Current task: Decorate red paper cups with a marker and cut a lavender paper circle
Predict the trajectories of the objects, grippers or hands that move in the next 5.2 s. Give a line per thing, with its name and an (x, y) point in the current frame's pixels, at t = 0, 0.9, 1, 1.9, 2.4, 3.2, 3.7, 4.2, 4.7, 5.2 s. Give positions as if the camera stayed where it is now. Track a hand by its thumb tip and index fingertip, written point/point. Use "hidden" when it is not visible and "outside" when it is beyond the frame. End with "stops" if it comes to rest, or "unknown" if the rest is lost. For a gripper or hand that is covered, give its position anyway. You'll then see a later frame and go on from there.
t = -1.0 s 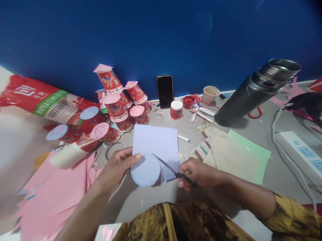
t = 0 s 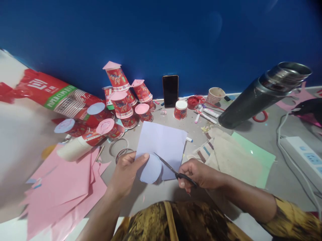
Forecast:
lavender paper circle: (150, 169) (148, 173) (148, 174) (145, 177) (146, 171) (144, 168) (144, 170) (143, 173) (142, 175) (141, 178)
lavender paper sheet: (163, 143) (159, 149) (160, 150) (160, 153) (162, 153) (163, 147) (164, 151) stops
left hand: (151, 154)/(149, 164) (150, 156)/(147, 167) (152, 158)/(148, 169) (152, 162)/(146, 172) (149, 162)/(149, 166) (146, 156)/(145, 165) (148, 158)/(146, 167) (149, 162)/(148, 170) (151, 164)/(148, 172) (151, 168)/(145, 178)

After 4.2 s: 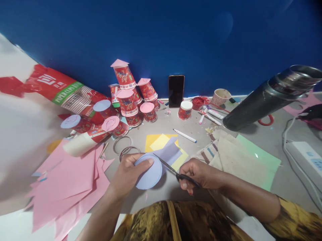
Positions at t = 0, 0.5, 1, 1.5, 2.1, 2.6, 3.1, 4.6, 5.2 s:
black-handled scissors: (179, 175) (179, 177) (179, 178) (180, 179) (180, 180) (181, 179) (181, 180) (185, 148) (190, 142)
lavender paper circle: (148, 171) (147, 173) (146, 176) (146, 178) (145, 181) (147, 182) (145, 183) (162, 148) (164, 140)
lavender paper sheet: (169, 151) (168, 152) (167, 152) (166, 152) (164, 154) (164, 154) (165, 161) (171, 172) (171, 172)
left hand: (155, 160)/(153, 168) (156, 162)/(152, 170) (157, 166)/(150, 176) (157, 170)/(151, 178) (158, 174)/(149, 181) (160, 177)/(148, 181) (159, 180)/(146, 181) (162, 145)/(161, 134) (164, 135)/(161, 134)
right hand: (177, 189)/(184, 189) (178, 191)/(184, 190) (179, 192)/(185, 191) (178, 191)/(185, 193) (180, 192)/(184, 195) (186, 191)/(191, 194) (184, 191)/(191, 196) (181, 157)/(184, 157) (182, 154)/(185, 151)

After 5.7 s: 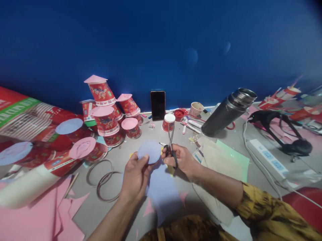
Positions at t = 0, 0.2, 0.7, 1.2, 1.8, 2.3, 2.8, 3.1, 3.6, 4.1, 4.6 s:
black-handled scissors: (172, 151) (169, 147) (163, 154) (160, 162) stops
lavender paper circle: (149, 152) (151, 156) (146, 158) (140, 157) (140, 157) (139, 156) (137, 157) (138, 157) (139, 157) (139, 154) (140, 154)
left hand: (153, 153)/(148, 153) (156, 158)/(150, 153) (152, 155)/(150, 157) (146, 152)/(143, 153) (145, 152)/(142, 152) (145, 152)/(142, 154) (144, 154)/(140, 153) (144, 153)/(141, 150) (144, 151)/(141, 152) (146, 151)/(141, 152) (147, 153)/(141, 152)
right hand: (160, 162)/(162, 153) (158, 157)/(163, 152) (160, 162)/(162, 166) (156, 172)/(163, 175) (155, 176)/(163, 174) (155, 177)/(163, 175) (155, 177)/(165, 175) (156, 176)/(167, 175) (155, 175)/(164, 175) stops

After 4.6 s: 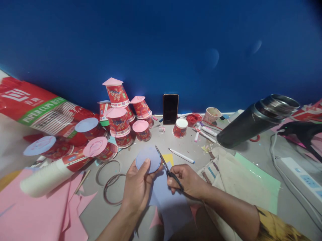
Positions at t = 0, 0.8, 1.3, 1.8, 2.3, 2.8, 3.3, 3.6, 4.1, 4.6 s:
black-handled scissors: (169, 172) (169, 172) (169, 169) (174, 162) (215, 168) (224, 172) (230, 172) (231, 173) (228, 173) (226, 173)
lavender paper circle: (148, 160) (149, 160) (151, 161) (153, 166) (155, 160) (160, 164) (160, 160) (160, 159) (163, 162) (170, 164)
left hand: (156, 160)/(150, 157) (157, 160)/(150, 156) (157, 160)/(154, 158) (160, 162)/(156, 159) (151, 158)/(154, 157) (158, 162)/(153, 166) (161, 168)/(156, 162) (161, 169)/(156, 163) (167, 171)/(160, 164) (171, 172)/(165, 164)
right hand: (162, 186)/(171, 185) (161, 186)/(171, 184) (164, 178)/(172, 184) (166, 172)/(171, 172) (212, 172)/(219, 175) (228, 179)/(228, 175) (228, 179)/(239, 181) (230, 180)/(239, 179) (208, 166)/(204, 161) (174, 171)/(171, 171)

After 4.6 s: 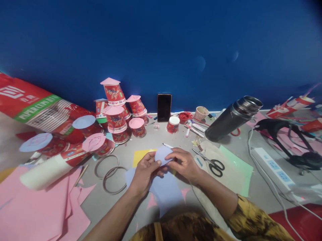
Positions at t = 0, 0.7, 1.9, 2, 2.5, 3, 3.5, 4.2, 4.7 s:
lavender paper circle: (164, 155) (164, 158) (164, 159) (164, 160) (164, 160) (164, 161) (165, 161) (166, 166) (166, 166)
left hand: (164, 161)/(160, 156) (165, 160)/(162, 160) (165, 160)/(163, 164) (165, 160)/(163, 165) (166, 161)/(164, 165) (164, 161)/(163, 167) (169, 167)/(167, 168) (164, 174)/(163, 177) (165, 174)/(163, 178)
right hand: (167, 161)/(164, 161) (165, 162)/(165, 151) (164, 161)/(165, 158) (163, 162)/(167, 162) (162, 161)/(170, 164) (160, 165)/(169, 167) (161, 165)/(170, 166) (170, 172)/(164, 163) (170, 172)/(163, 161)

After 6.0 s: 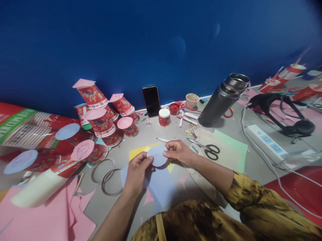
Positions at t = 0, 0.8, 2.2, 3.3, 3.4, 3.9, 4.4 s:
lavender paper circle: (158, 155) (151, 170) (152, 172) (154, 174) (155, 177) (155, 173) (155, 173)
white marker with blue end: (164, 140) (166, 140) (163, 142) (172, 140) stops
white marker with red tip: hidden hidden hidden (188, 121) (189, 134) (172, 161) (173, 157)
left hand: (156, 156)/(151, 161) (149, 172)/(144, 177) (148, 181)/(151, 172) (152, 182)/(155, 177) (152, 183)/(155, 176) (150, 185)/(155, 177) (152, 178)/(146, 164)
right hand: (160, 156)/(167, 155) (170, 142)/(172, 143) (167, 143)/(163, 142) (189, 125)/(186, 117) (185, 130)/(180, 123) (165, 167)/(165, 159) (169, 159)/(164, 158)

